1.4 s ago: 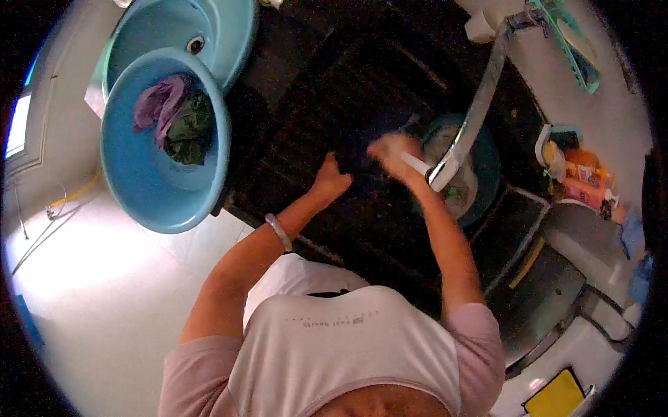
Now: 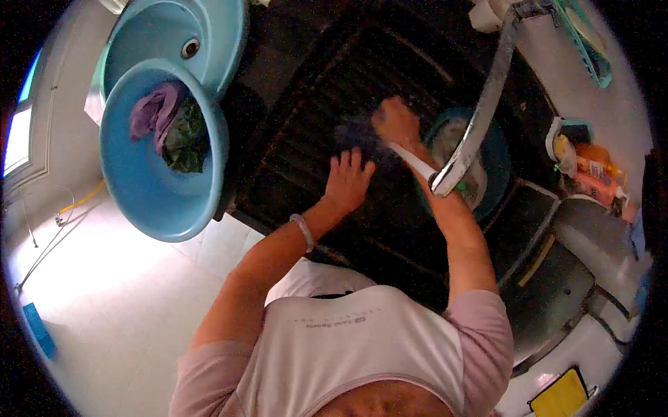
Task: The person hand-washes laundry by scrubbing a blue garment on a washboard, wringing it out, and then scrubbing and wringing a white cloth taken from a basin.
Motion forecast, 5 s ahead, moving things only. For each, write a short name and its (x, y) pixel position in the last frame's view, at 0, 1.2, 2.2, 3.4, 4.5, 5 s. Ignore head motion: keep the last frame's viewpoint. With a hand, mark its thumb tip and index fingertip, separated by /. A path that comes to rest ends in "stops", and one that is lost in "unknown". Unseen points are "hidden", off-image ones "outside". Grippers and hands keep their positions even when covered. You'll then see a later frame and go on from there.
dark blue garment: (365, 139) (383, 141) (368, 172) hidden (363, 158) (378, 144)
left hand: (360, 179)/(364, 163) (381, 175)/(371, 133) (369, 193)/(360, 154) (369, 188)/(369, 149) (360, 184)/(363, 149) (374, 210)/(384, 182)
right hand: (370, 118)/(383, 108) (388, 86)/(397, 92) (377, 107)/(387, 103) (366, 181)/(373, 173) (375, 163)/(376, 157) (407, 106)/(407, 96)

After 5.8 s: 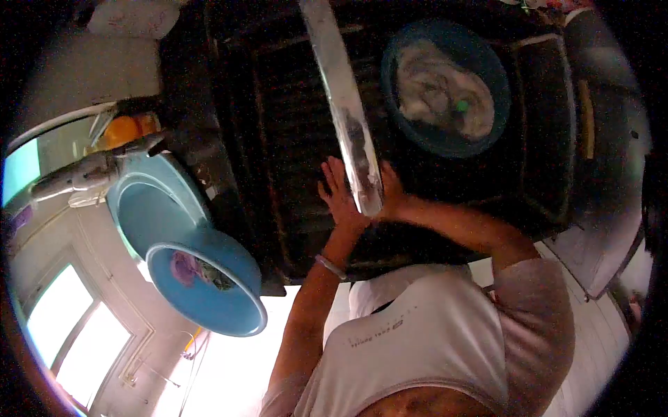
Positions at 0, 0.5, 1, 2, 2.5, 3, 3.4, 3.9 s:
dark blue garment: hidden hidden (343, 168) (352, 168) (285, 79) (340, 142) (348, 157) (346, 153)
left hand: (372, 188)/(346, 165) (369, 185)/(347, 153) (371, 175)/(338, 149) (364, 175)/(333, 153) (296, 147)/(319, 138) (360, 198)/(326, 180) (367, 176)/(322, 154) (366, 178)/(324, 157)
right hand: (354, 170)/(350, 162) (355, 178)/(348, 176) (342, 168)/(341, 166) (348, 169)/(356, 159) (293, 114)/(299, 103) (301, 87)/(309, 74) (315, 121)/(325, 112) (315, 120)/(329, 112)

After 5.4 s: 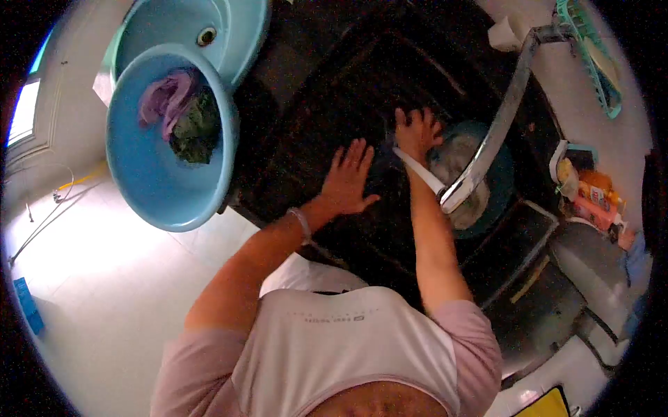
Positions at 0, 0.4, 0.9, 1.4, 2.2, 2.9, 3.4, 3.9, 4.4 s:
dark blue garment: (386, 154) (379, 152) (383, 151) (381, 154) (398, 145) (381, 165) (375, 165) (379, 164) (388, 133)
left hand: (378, 189)/(368, 147) (376, 187)/(364, 147) (379, 190)/(369, 149) (379, 189)/(367, 149) (386, 211)/(394, 188) (381, 188)/(370, 146) (379, 182)/(363, 141) (382, 182)/(369, 145) (370, 188)/(383, 174)
right hand: (406, 111)/(418, 114) (382, 102)/(398, 102) (392, 110)/(406, 111) (393, 108)/(404, 111) (411, 102)/(417, 101) (387, 166)/(399, 153) (382, 156)/(392, 154) (383, 164)/(391, 163) (432, 99)/(437, 94)

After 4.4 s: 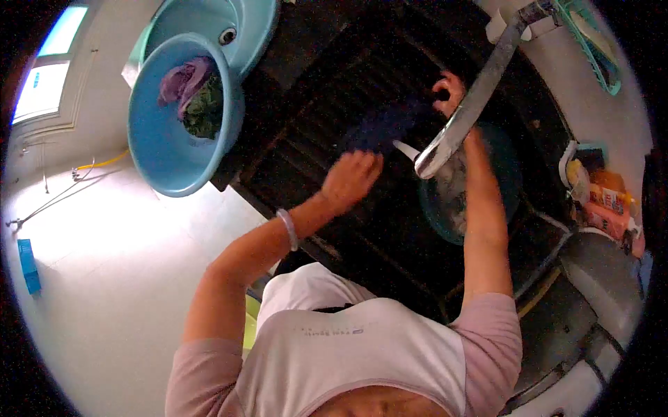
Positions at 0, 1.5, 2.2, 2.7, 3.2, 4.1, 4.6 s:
dark blue garment: (384, 125) (392, 147) (373, 164) (372, 146) (375, 150) (382, 159) (367, 166)
left hand: (364, 178)/(377, 164) (374, 181)/(378, 138) (376, 180)/(375, 139) (370, 180)/(370, 138) (369, 171)/(377, 144) (342, 184)/(342, 180) (341, 201)/(339, 193)
right hand: (431, 94)/(437, 90) (380, 134)/(397, 128) (379, 115)/(379, 115) (384, 120)/(397, 111) (367, 139)/(374, 131) (424, 127)/(433, 128) (401, 148)/(405, 131)

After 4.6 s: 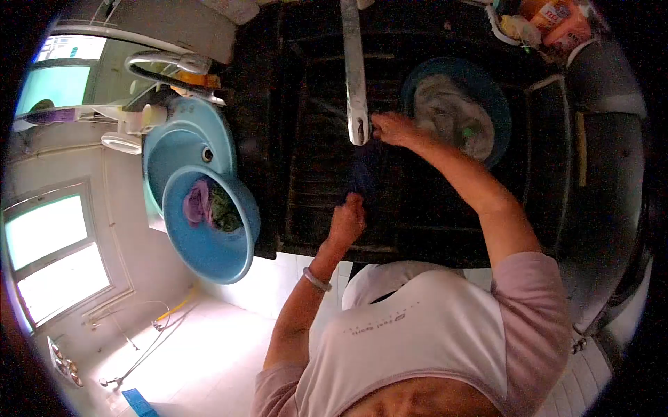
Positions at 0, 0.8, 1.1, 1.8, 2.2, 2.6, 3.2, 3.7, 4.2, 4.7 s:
dark blue garment: (365, 167) (349, 144) (350, 167) (366, 158) (358, 150) (363, 146) (372, 139) (362, 165) (342, 147) (356, 177)
left hand: (365, 206)/(360, 201) (314, 164)/(312, 165) (327, 180)/(316, 179) (384, 185)/(357, 164) (375, 184)/(350, 159) (371, 176)/(353, 154) (352, 176)/(350, 158) (344, 176)/(336, 162) (304, 181)/(295, 164) (337, 208)/(322, 203)
right hand: (380, 133)/(373, 119) (361, 77)/(370, 77) (362, 100)/(379, 90) (364, 177)/(365, 165) (360, 146)/(366, 138) (350, 127)/(358, 118) (371, 107)/(383, 113) (387, 135)/(379, 125) (391, 93)/(388, 88) (378, 144)/(371, 139)

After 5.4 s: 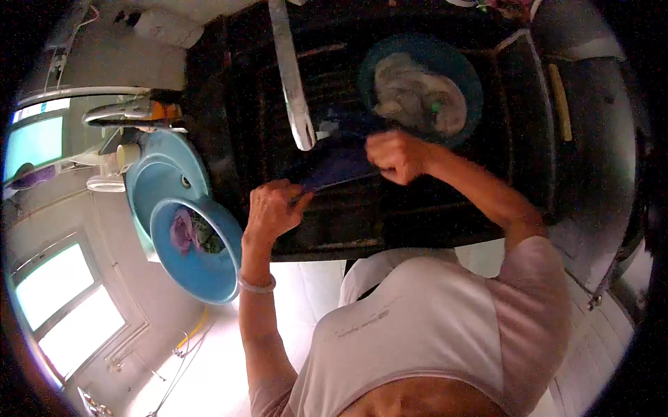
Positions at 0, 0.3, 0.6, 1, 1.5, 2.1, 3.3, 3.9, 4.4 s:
dark blue garment: (339, 154) (335, 151) (338, 153) (314, 151) (303, 140) (339, 130) (303, 147) (327, 131) (312, 118)
left hand: (307, 194)/(297, 193) (305, 198)/(291, 202) (294, 194)/(281, 209) (282, 201)/(275, 196) (268, 200)/(248, 169) (315, 153)/(306, 143) (233, 143)/(233, 140) (294, 164)/(294, 155) (253, 139)/(247, 134)
right hand: (384, 177)/(383, 165) (372, 140)/(388, 132) (379, 131)/(387, 122) (339, 82)/(337, 88) (332, 61)/(327, 67) (347, 104)/(350, 86) (331, 94)/(336, 92) (370, 149)/(361, 135) (354, 91)/(358, 80)

